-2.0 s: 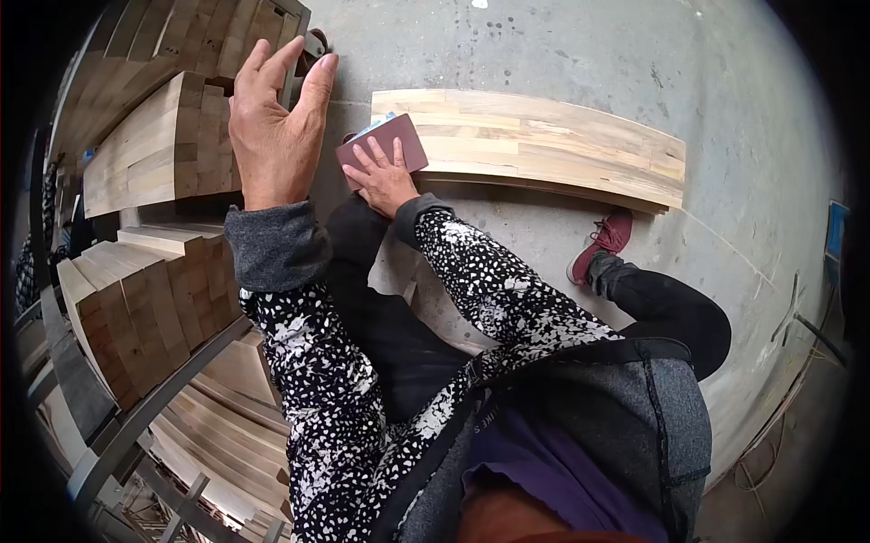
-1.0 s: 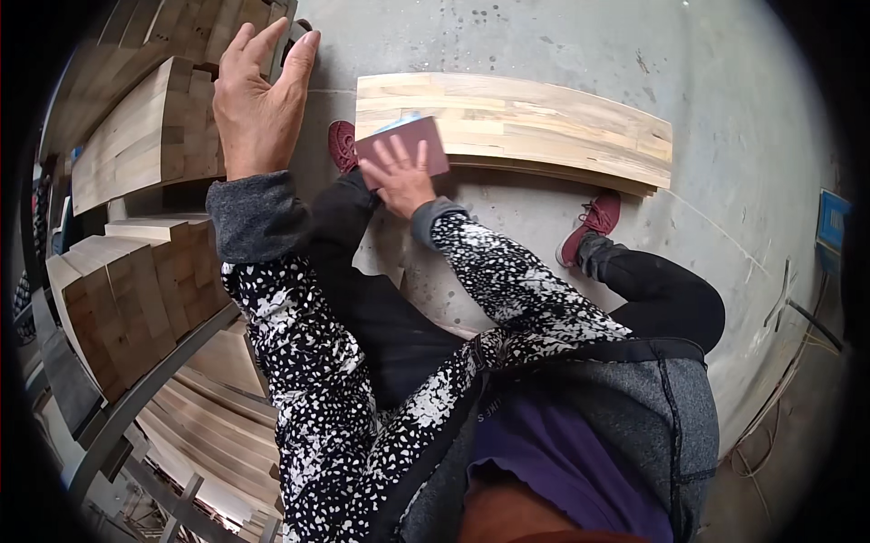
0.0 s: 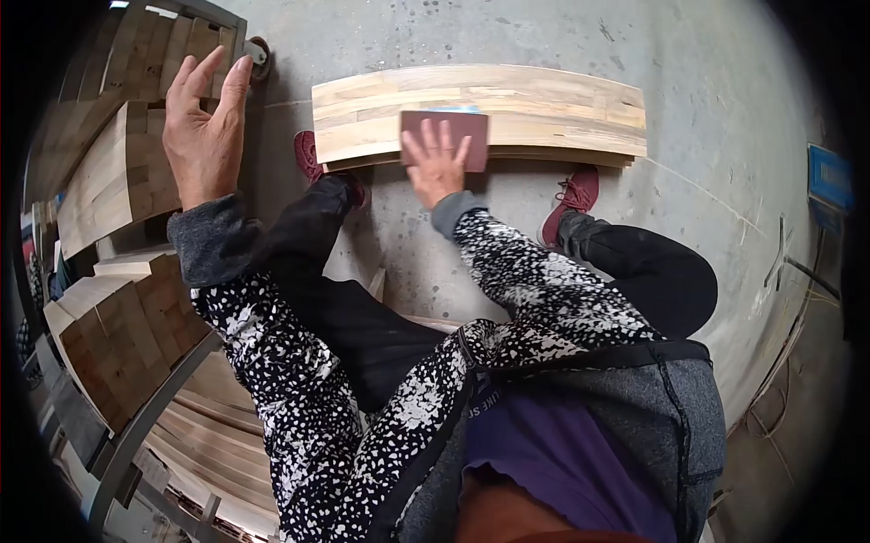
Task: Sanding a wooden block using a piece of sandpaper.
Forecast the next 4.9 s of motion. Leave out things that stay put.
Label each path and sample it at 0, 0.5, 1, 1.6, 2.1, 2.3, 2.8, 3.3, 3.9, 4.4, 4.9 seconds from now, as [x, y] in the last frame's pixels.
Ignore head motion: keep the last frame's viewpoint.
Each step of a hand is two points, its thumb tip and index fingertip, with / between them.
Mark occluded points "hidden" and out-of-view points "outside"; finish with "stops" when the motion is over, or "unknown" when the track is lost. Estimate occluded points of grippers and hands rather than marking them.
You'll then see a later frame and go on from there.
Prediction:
maroon sandpaper sheet with blue backing: [444, 140] [516, 100] [523, 119] [543, 79] [540, 86] [341, 116] [595, 83] [404, 110] [644, 139] [378, 146] [625, 137]
left hand: [244, 64]/[219, 52] [242, 67]/[220, 51] [248, 64]/[223, 48] [247, 70]/[224, 53] [249, 77]/[223, 59] [251, 80]/[226, 64] [255, 75]/[232, 55] [265, 79]/[237, 58] [252, 73]/[227, 57] unknown
right hand: [411, 168]/[406, 133] [484, 115]/[483, 87] [485, 128]/[492, 97] [515, 84]/[513, 60] [506, 90]/[508, 63] [328, 155]/[309, 135] [571, 82]/[571, 61] [382, 142]/[369, 115] [622, 131]/[631, 112] [363, 186]/[343, 160] [602, 141]/[605, 116]

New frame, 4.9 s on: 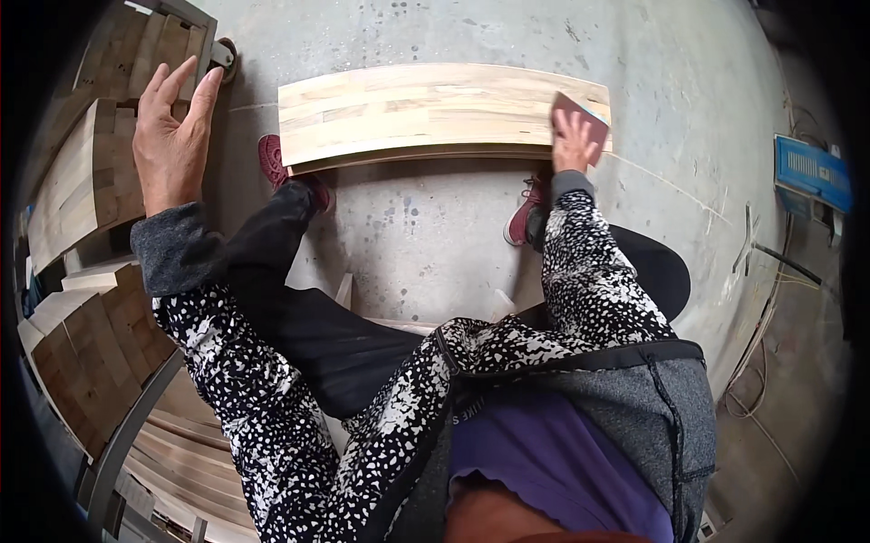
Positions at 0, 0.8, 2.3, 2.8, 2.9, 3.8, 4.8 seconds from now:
maroon sandpaper sheet with blue backing: [580, 129] [610, 142] [357, 106] [475, 108] [351, 123] [409, 110] [526, 101]
curved laminated wooden plank: [446, 106] [446, 108] [441, 123] stops
left hand: [213, 76]/[191, 60] [272, 139]/[275, 167] [141, 72]/[133, 71] [112, 77]/[108, 73] [121, 68]/[114, 65] [125, 90]/[116, 86] [136, 64]/[130, 60]
right hand: [557, 134]/[559, 110] [605, 134]/[605, 139] [344, 150]/[314, 125] [445, 132]/[435, 94] [336, 170]/[307, 141] [387, 143]/[363, 106] [494, 122]/[493, 84]

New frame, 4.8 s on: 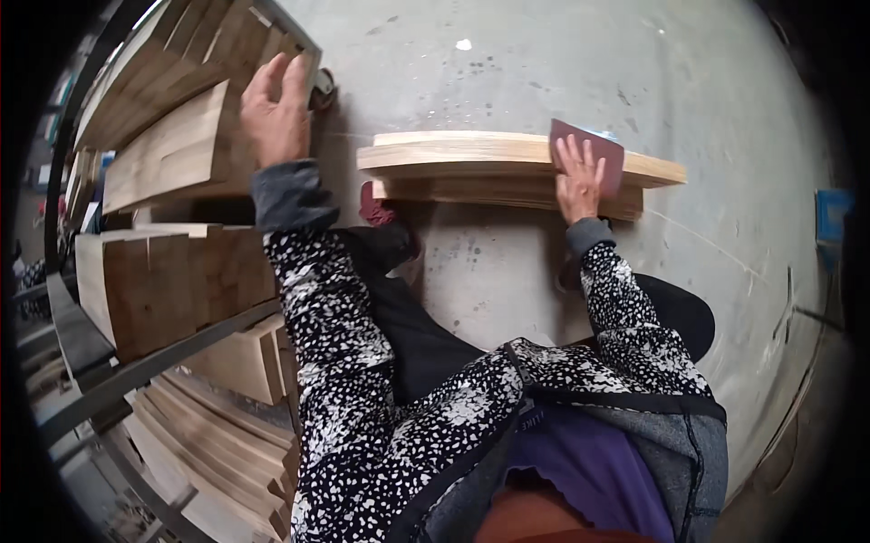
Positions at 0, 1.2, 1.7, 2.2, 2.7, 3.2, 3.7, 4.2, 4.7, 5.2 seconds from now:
maroon sandpaper sheet with blue backing: [587, 156] [558, 146] [475, 139] [695, 173] [419, 156] [568, 149] [676, 161] [675, 160] [661, 152] [620, 165]
curved laminated wooden plank: [523, 155] [523, 155] [523, 155] [523, 155] [523, 155] [523, 155] [532, 152] [531, 157] [523, 166] [511, 170]
left hand: [299, 61]/[285, 57] [319, 74]/[295, 71] [333, 73]/[306, 68] [338, 71]/[312, 64] [300, 92]/[279, 88] [347, 77]/[323, 71] [376, 125]/[358, 135] [371, 136]/[362, 161] [396, 139]/[370, 161] [414, 92]/[409, 106]
right hand: [561, 173]/[561, 140] [539, 170]/[527, 137] [473, 171]/[446, 147] [698, 173]/[706, 165] [414, 191]/[385, 168] [566, 173]/[541, 154] [687, 167]/[679, 168] [684, 161]/[675, 171] [662, 146]/[655, 147] [609, 169]/[617, 153]

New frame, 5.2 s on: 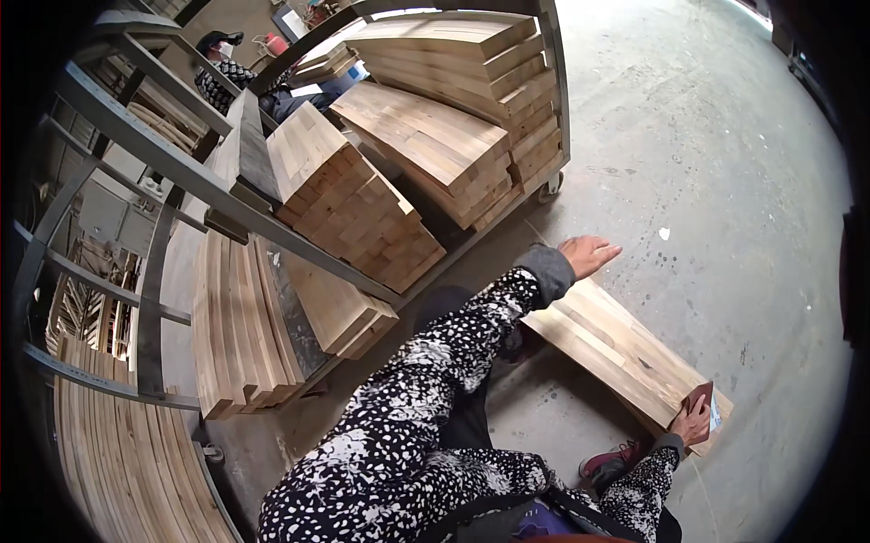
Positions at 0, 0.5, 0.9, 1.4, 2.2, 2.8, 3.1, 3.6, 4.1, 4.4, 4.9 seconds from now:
maroon sandpaper sheet with blue backing: [700, 409] [555, 309] [675, 375] [602, 340] [677, 404] [682, 402] [654, 395] [640, 377] [617, 372] [707, 436] [559, 321]
left hand: [614, 250]/[603, 255] [595, 159]/[603, 166] [611, 181]/[609, 183] [600, 195]/[595, 197] [600, 183]/[594, 189] [570, 156]/[577, 162] [568, 150]/[569, 155] [535, 145]/[565, 153] [621, 163]/[640, 202] [617, 176]/[610, 170] [610, 176]/[602, 168]
right hand: [690, 406]/[705, 398] [534, 319]/[538, 291] [656, 375]/[670, 352] [575, 347]/[589, 317] [655, 402]/[668, 385] [663, 399]/[677, 381] [631, 388]/[653, 370] [625, 390]/[632, 359] [594, 377]/[607, 351] [696, 419]/[717, 411] [552, 340]/[557, 311]

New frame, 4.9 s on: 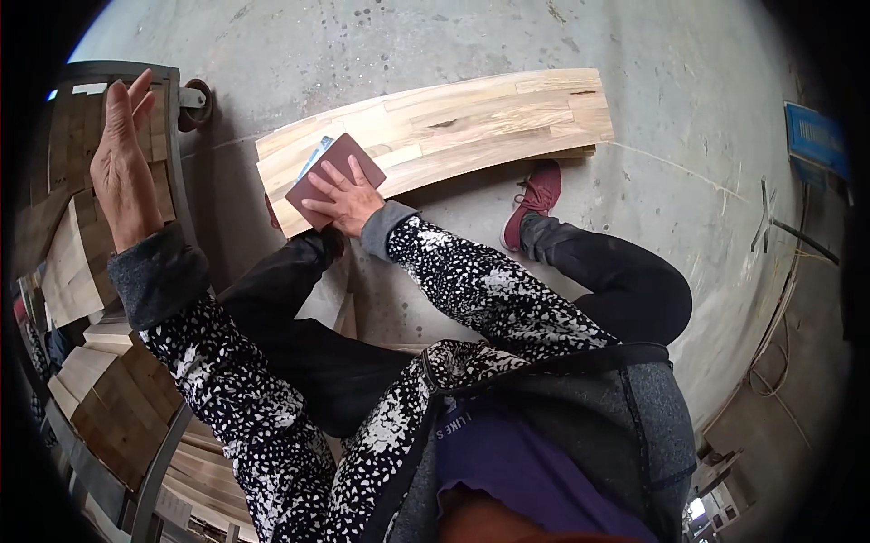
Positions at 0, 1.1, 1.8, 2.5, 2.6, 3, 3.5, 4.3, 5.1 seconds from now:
maroon sandpaper sheet with blue backing: [334, 181] [397, 125] [580, 108] [592, 122] [598, 119] [625, 106] [691, 72] outside outside
curved laminated wooden plank: [435, 133] [435, 133] [435, 133] [427, 131] [427, 130] [439, 140] [415, 239] stops
left hand: [115, 96]/[145, 74] [127, 124]/[157, 118] [204, 122]/[209, 127] [279, 186]/[279, 200] [268, 181]/[270, 192] [268, 166]/[257, 170] [247, 157]/[219, 153] unknown
right hand: [350, 199]/[321, 176] [398, 154]/[369, 133] [569, 111]/[578, 93] [619, 118]/[616, 121] [627, 117]/[621, 118] [650, 112]/[648, 117] [739, 91]/[718, 60] [651, 9]/outside [675, 13]/outside

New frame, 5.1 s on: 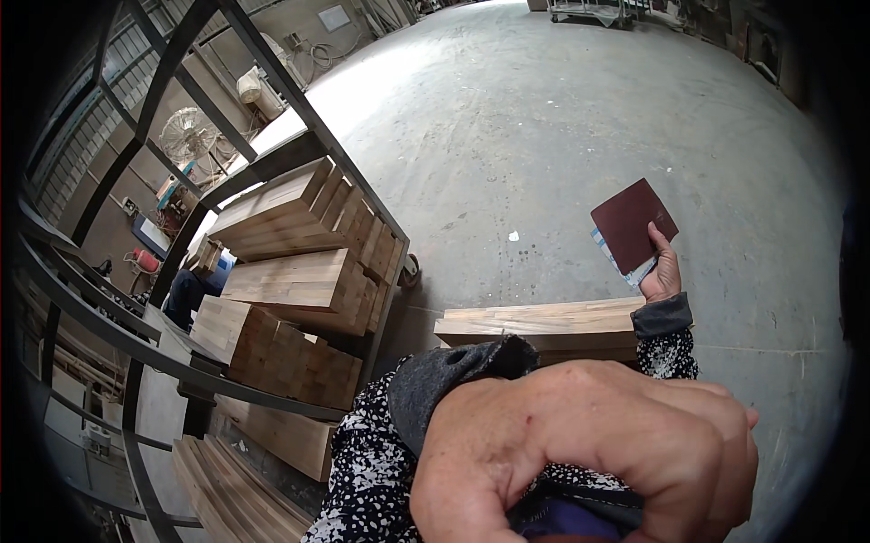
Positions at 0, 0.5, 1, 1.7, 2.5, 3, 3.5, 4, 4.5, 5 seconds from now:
maroon sandpaper sheet with blue backing: [633, 228] [642, 229] [630, 248] [595, 326] [492, 327] [555, 331] [547, 320] [555, 329] [675, 324] [561, 331]
curved laminated wooden plank: [544, 327] [544, 327] [544, 327] [542, 323] [537, 321] [522, 336] [507, 334] [535, 338] [547, 331] [554, 333]
left hand: outside [480, 291]/[488, 286] [440, 307]/[429, 301] [449, 337]/[441, 335] [431, 333]/[432, 333] [443, 332]/[437, 331] [441, 327]/[437, 325] [429, 334]/[428, 333] stops
right hand: [651, 224]/[644, 216] [659, 225]/[651, 219] [641, 240]/[637, 232] [594, 340]/[578, 316] [490, 350]/[471, 328] [545, 352]/[534, 322] [547, 345]/[530, 316] [549, 355]/[538, 324] [658, 333]/[665, 309] [555, 354]/[541, 327]

